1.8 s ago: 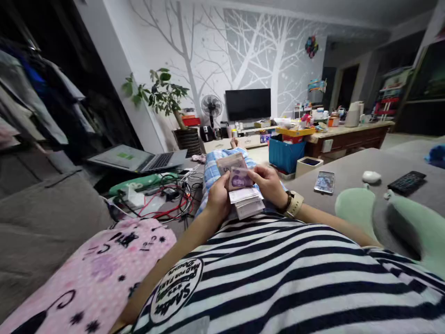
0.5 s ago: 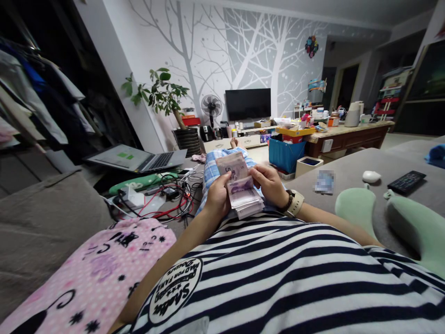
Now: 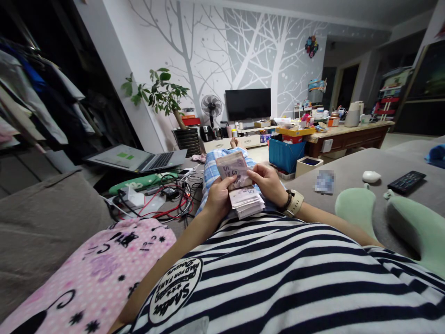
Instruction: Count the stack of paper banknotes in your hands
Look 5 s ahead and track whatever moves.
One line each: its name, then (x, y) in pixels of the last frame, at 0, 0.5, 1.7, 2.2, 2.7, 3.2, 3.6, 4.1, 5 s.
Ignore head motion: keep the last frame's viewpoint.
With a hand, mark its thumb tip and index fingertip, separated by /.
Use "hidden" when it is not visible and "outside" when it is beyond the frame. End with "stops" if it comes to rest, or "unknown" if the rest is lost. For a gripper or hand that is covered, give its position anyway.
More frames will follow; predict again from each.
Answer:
left hand: (237, 175)/(234, 172) (232, 168)/(237, 166) (234, 170)/(235, 166) (237, 174)/(234, 169) (234, 166)/(238, 164) (237, 167)/(238, 168) (237, 168)/(237, 169) (232, 166)/(236, 164) (236, 166)/(240, 164)

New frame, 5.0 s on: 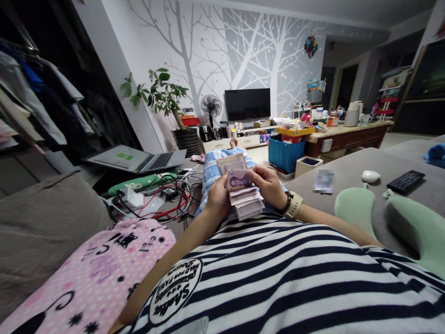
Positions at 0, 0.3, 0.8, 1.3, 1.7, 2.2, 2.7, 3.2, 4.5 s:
left hand: (235, 166)/(240, 164) (238, 170)/(239, 164) (235, 165)/(236, 163) (233, 169)/(234, 165) (236, 176)/(235, 168) (231, 165)/(236, 163) (233, 170)/(238, 167) stops

